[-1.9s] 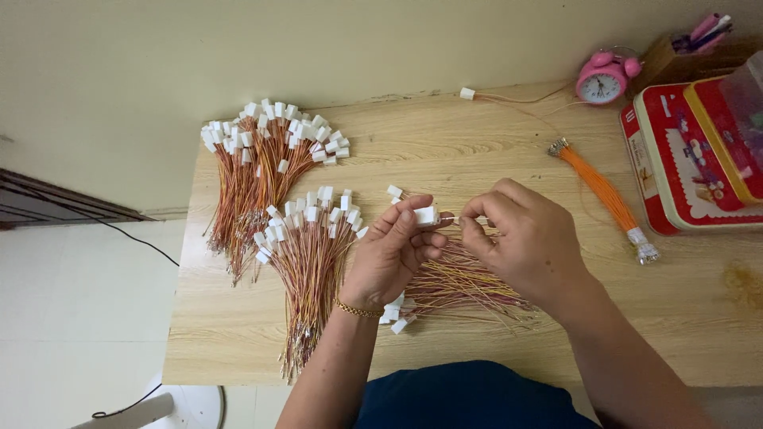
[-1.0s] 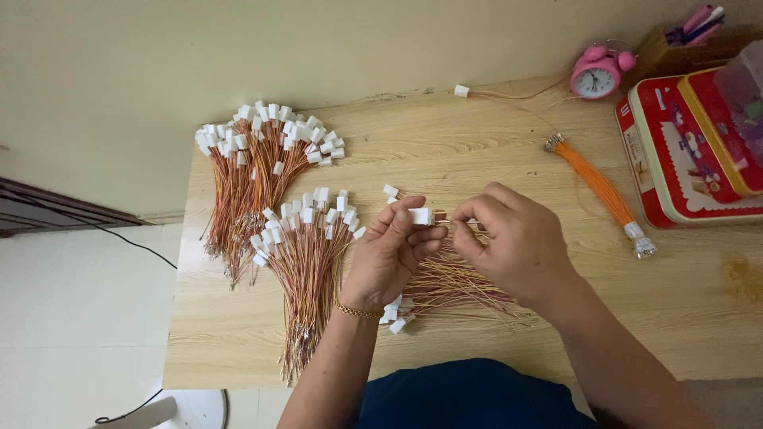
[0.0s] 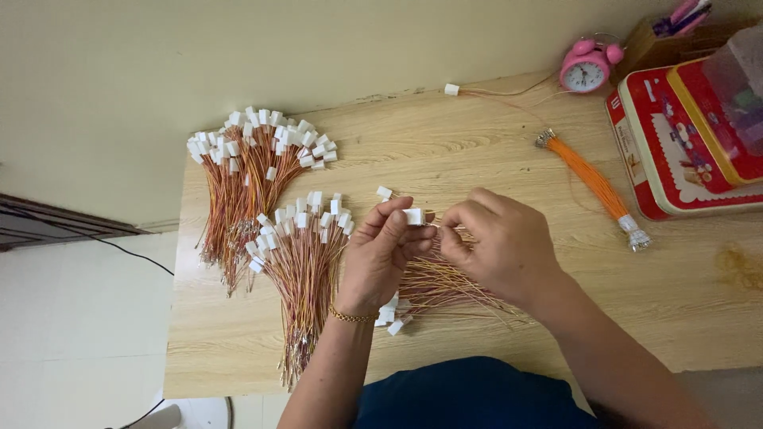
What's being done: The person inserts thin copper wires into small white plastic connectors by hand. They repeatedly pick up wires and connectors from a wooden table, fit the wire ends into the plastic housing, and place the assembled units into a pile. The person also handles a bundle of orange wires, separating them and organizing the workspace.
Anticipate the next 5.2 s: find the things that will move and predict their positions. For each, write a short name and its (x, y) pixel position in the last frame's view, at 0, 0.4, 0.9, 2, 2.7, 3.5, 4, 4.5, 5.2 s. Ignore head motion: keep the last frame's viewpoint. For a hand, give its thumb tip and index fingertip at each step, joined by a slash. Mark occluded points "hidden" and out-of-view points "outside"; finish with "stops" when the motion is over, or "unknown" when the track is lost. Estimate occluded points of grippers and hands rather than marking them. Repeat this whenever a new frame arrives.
white connector with thin wire: (412, 217) (418, 218) (423, 218) (681, 227) (673, 222) stops
bundle of orange wires: (588, 179) (588, 179) (588, 179) (588, 179) (588, 179) (588, 179) (588, 179) (584, 131) (447, 258)
pile of pink and yellow wires with white connectors: (447, 279) (447, 279) (447, 279) (447, 279) (446, 256) (430, 164) (425, 149) stops
white paper wrapper: (631, 228) (631, 228) (631, 228) (631, 228) (631, 228) (631, 228) (631, 228) (589, 267) (505, 345)
left hand: (395, 213)/(406, 200) (398, 213)/(413, 202) (408, 215)/(417, 203) (413, 217)/(417, 207) (439, 348)/(450, 288) (421, 194)/(428, 175) (433, 214)/(431, 174) (446, 239)/(434, 204) (419, 216)/(427, 191)
right hand: (450, 224)/(452, 228) (455, 220)/(459, 224) (441, 223)/(446, 225) (760, 252)/(756, 256) (487, 307)/(499, 244) (453, 195)/(447, 162) (532, 149)/(542, 133) (581, 142)/(593, 138) (432, 223)/(426, 222)

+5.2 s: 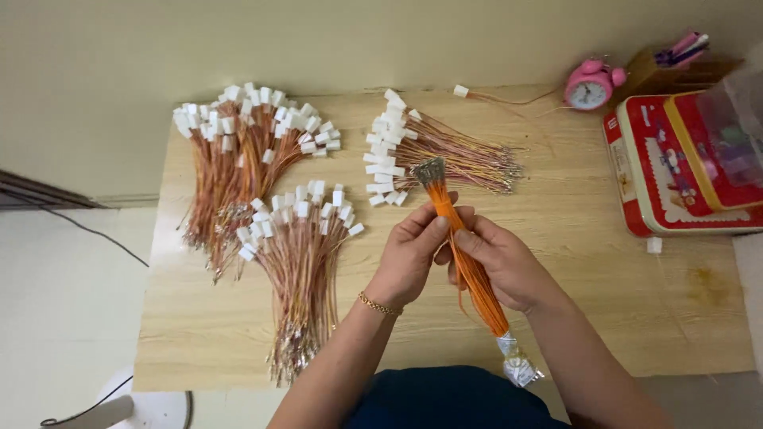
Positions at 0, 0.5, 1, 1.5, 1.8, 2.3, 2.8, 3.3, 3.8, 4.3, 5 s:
bundle of orange wires: (470, 265) (432, 279) (432, 290) (416, 271) (441, 207) (418, 274) (450, 250) (412, 244) (405, 238) (398, 240) (487, 282)
white paper wrapper: (513, 355) (439, 363) (426, 374) (422, 354) (421, 358) (421, 365) (383, 328) (471, 312) (485, 274) (478, 266) (519, 235)
yellow rubber band: hidden hidden (432, 383) (429, 356) hidden hidden hidden hidden (480, 272) (481, 266) (530, 247)
left hand: (445, 221)/(452, 196) (432, 232)/(437, 211) (443, 233)/(446, 205) (419, 210)/(408, 178) (442, 217)/(441, 180) (417, 206)/(430, 173) (456, 251)/(470, 210) (375, 197)/(380, 197) (356, 209)/(355, 201) (337, 215)/(339, 206) (531, 305)/(504, 194)
right hand: (456, 229)/(447, 228) (445, 227)/(443, 226) (464, 229)/(468, 230) (461, 225)/(458, 211) (513, 169)/(498, 166) (461, 202)/(458, 202) (490, 135)/(487, 130) (579, 231)/(578, 233) (670, 266)/(686, 252) (495, 264)/(484, 229) (548, 237)/(545, 183)

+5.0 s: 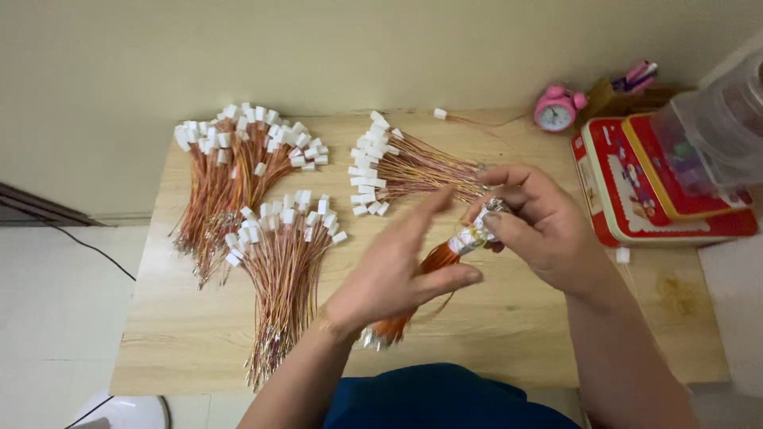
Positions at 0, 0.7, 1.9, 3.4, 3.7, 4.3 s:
bundle of orange wires: (436, 262) (416, 282) (413, 241) (388, 282) stops
white paper wrapper: (475, 232) (451, 204) (435, 201) (402, 193) (397, 194) (389, 198)
yellow rubber band: (476, 234) (450, 208) (457, 206) hidden hidden hidden
left hand: (474, 281)/(450, 186) (435, 220)/(451, 227) (428, 228)/(425, 201) (382, 207)/(414, 209) (383, 209)/(405, 214) (374, 213)/(399, 219)
right hand: (489, 223)/(486, 177) (460, 215)/(463, 211) (465, 202)/(458, 201) (449, 208)/(437, 198) (438, 210)/(430, 203) (450, 213)/(437, 208)

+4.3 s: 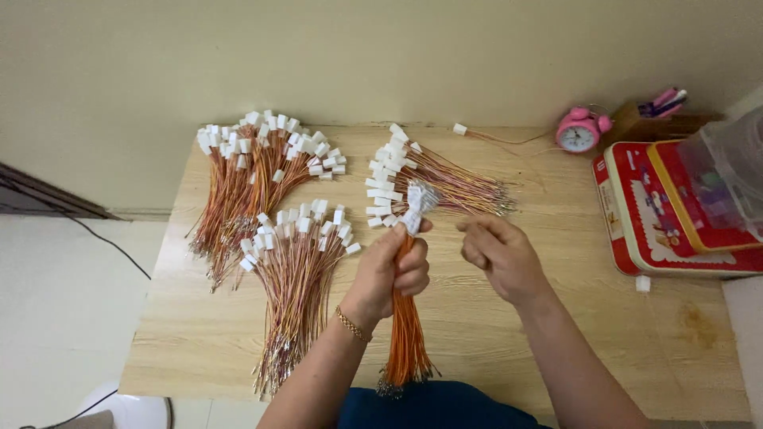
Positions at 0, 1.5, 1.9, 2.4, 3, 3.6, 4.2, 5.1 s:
bundle of orange wires: (405, 293) (408, 309) (406, 307) (420, 309) (411, 310) (417, 327) (240, 359) (297, 374)
fanned pile of copper wires with white connectors: (296, 284) (296, 284) (296, 284) (296, 284) (296, 284) (296, 284) (296, 284) (324, 271)
white paper wrapper: (416, 207) (449, 231) (454, 240) (468, 257) hidden hidden hidden hidden
left hand: (401, 221)/(425, 229) (438, 247)/(441, 263) (439, 255)/(455, 251) (439, 269)/(461, 241) (450, 303)/(442, 251) (477, 326)/(454, 288) (259, 338)/(252, 343) (297, 391)/(313, 361)
right hand: (475, 226)/(462, 220) (578, 253)/(585, 249) (451, 251)/(461, 210) (478, 276)/(481, 270) outside (472, 337)/(478, 275) (335, 344)/(344, 306) (314, 316)/(342, 258)

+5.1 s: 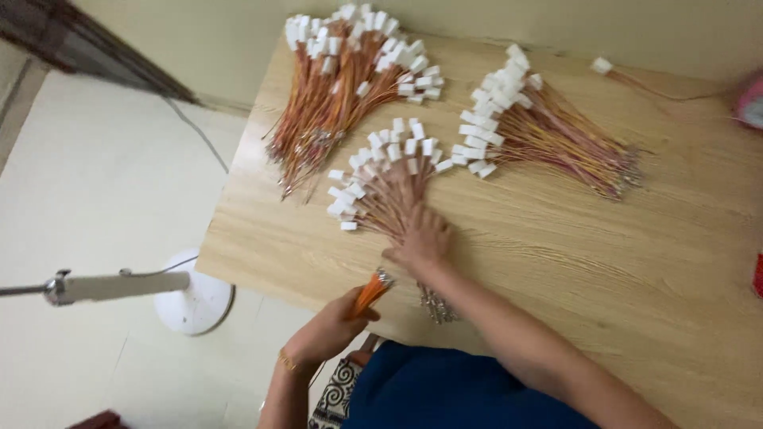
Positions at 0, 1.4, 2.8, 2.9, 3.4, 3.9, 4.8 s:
bundle of orange wires: (360, 307) (424, 282) (510, 305) (538, 311) (715, 290) (638, 291) (606, 295)
fanned pile of copper wires with white connectors: (401, 209) (516, 206) (534, 187) stops
left hand: (357, 324)/(377, 298) (432, 287)/(444, 262) (512, 321)/(501, 282) (511, 329)/(521, 298) (531, 254)/(535, 274) (551, 210)/(556, 194) (552, 219)/(565, 207)
right hand: (382, 252)/(423, 199) (546, 194)/(542, 180) (517, 310)/(513, 291) (551, 314)/(548, 312) (704, 331)/(717, 312) (657, 337)/(673, 316) (563, 339)/(574, 288)

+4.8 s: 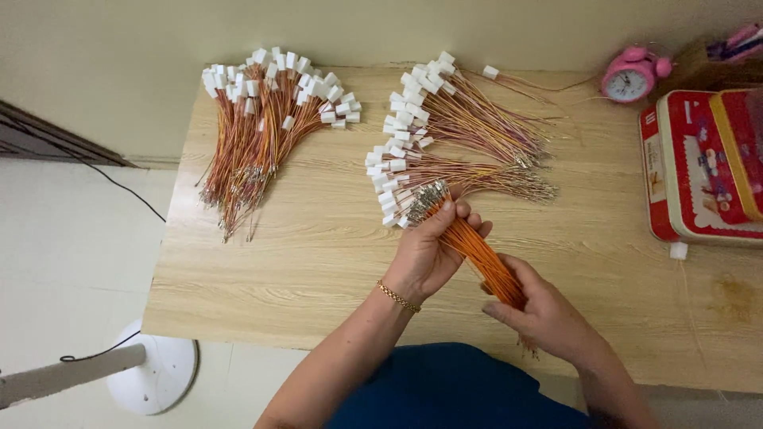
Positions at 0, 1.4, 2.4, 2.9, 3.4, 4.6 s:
bundle of orange wires: (480, 256) (667, 216) (607, 253) stops
single orange wire: hidden hidden hidden hidden (493, 226) (439, 216)
left hand: (448, 204)/(458, 191) (448, 271)/(453, 263) (435, 272)/(439, 265) (452, 221)/(455, 201) (401, 195)/(412, 184) (424, 219)/(434, 204)
right hand: (487, 308)/(491, 261) (647, 228)/(658, 236) (628, 213)/(630, 224) (644, 163)/(646, 167) (520, 231)/(513, 231) (449, 212)/(442, 211)

